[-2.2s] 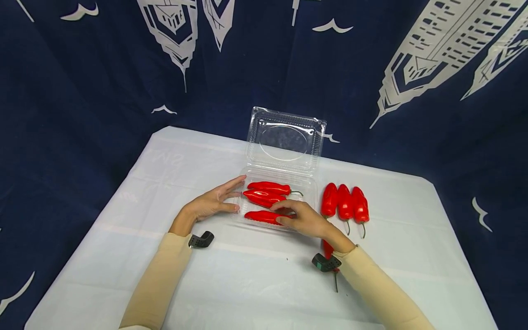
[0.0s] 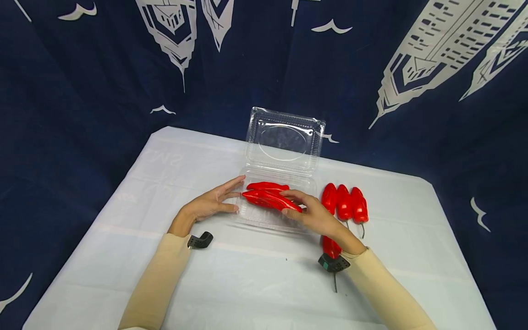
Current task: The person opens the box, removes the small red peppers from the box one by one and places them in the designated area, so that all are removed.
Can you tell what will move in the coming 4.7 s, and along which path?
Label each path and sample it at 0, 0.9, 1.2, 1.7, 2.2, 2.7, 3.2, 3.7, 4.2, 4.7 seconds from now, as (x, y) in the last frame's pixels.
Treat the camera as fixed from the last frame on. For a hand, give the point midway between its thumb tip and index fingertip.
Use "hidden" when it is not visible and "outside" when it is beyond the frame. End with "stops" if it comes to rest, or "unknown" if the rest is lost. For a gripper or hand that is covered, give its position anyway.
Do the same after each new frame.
red pepper: (281, 203) (294, 204) (304, 203) (313, 204) (326, 210) (339, 217) (350, 229) (357, 237) (357, 245) (356, 246)
right hand: (287, 204) (298, 204) (306, 203) (315, 206) (325, 210) (337, 215) (345, 222) (354, 223) (353, 231) (355, 239)

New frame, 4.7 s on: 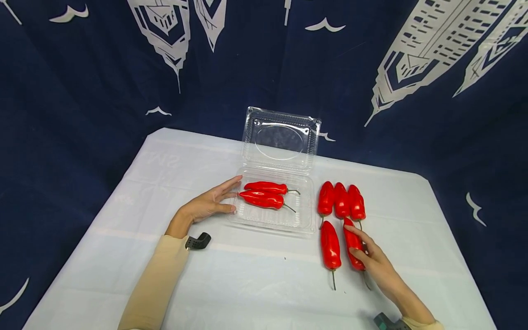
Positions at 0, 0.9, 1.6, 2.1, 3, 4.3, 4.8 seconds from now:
right hand: (352, 237) (348, 241) (349, 242) (349, 241) (355, 240) (335, 216) (315, 204)

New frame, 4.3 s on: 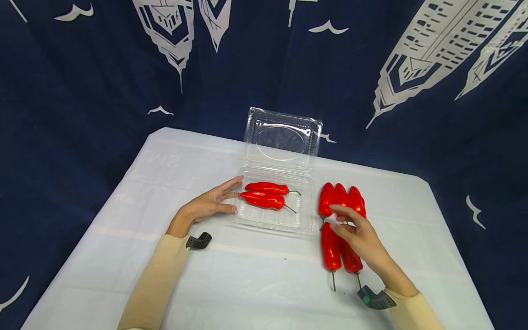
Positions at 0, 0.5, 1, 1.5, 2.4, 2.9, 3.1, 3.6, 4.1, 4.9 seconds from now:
red pepper: (263, 200) (263, 200) (263, 200) (263, 200) (263, 200) (261, 203) (260, 205) (260, 210) (261, 211) (266, 207)
right hand: (336, 217) (316, 205) (296, 195) (281, 193) (272, 198) (266, 203) (265, 205) (264, 210) (265, 211) (270, 207)

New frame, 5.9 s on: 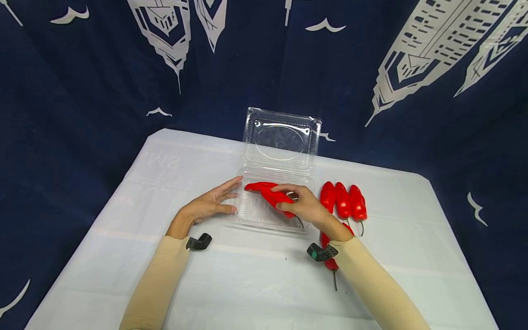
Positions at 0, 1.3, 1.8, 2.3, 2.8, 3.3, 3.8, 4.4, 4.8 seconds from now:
red pepper: (279, 202) (307, 207) (316, 209) (331, 211) (344, 220) (363, 228) (374, 237) (373, 243) (373, 246)
right hand: (279, 198) (309, 204) (319, 206) (332, 208) (344, 214) (361, 217) (370, 224) (370, 232) (371, 235)

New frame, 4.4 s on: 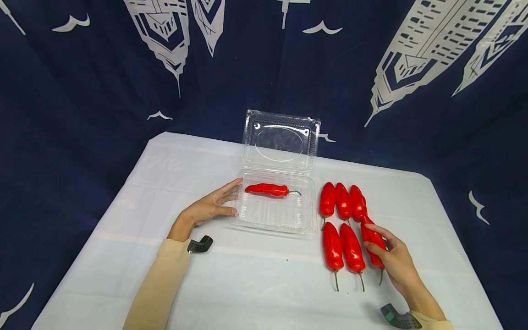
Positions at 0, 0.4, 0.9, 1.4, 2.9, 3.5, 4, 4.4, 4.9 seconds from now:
red pepper: (374, 243) (372, 246) (371, 247) (369, 249) (356, 247) stops
right hand: (370, 232) (371, 235) (371, 237) (369, 240) (380, 236) (386, 225) (378, 216) (364, 210) (351, 198)

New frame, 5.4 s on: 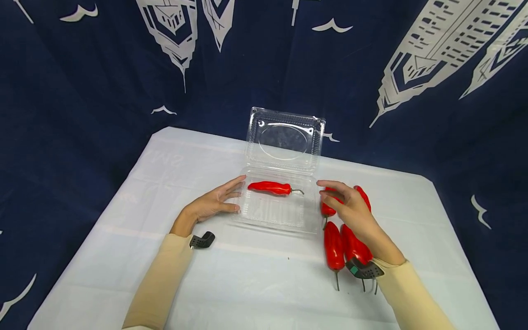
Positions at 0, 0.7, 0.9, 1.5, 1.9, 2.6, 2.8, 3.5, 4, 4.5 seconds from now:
red pepper: (270, 188) (270, 188) (270, 188) (270, 188) (269, 188) (267, 193) (266, 194) (266, 199) stops
right hand: (325, 190) (294, 183) (291, 181) (280, 181) (277, 186) (276, 193) (274, 196) (269, 201) (268, 205) (268, 205)

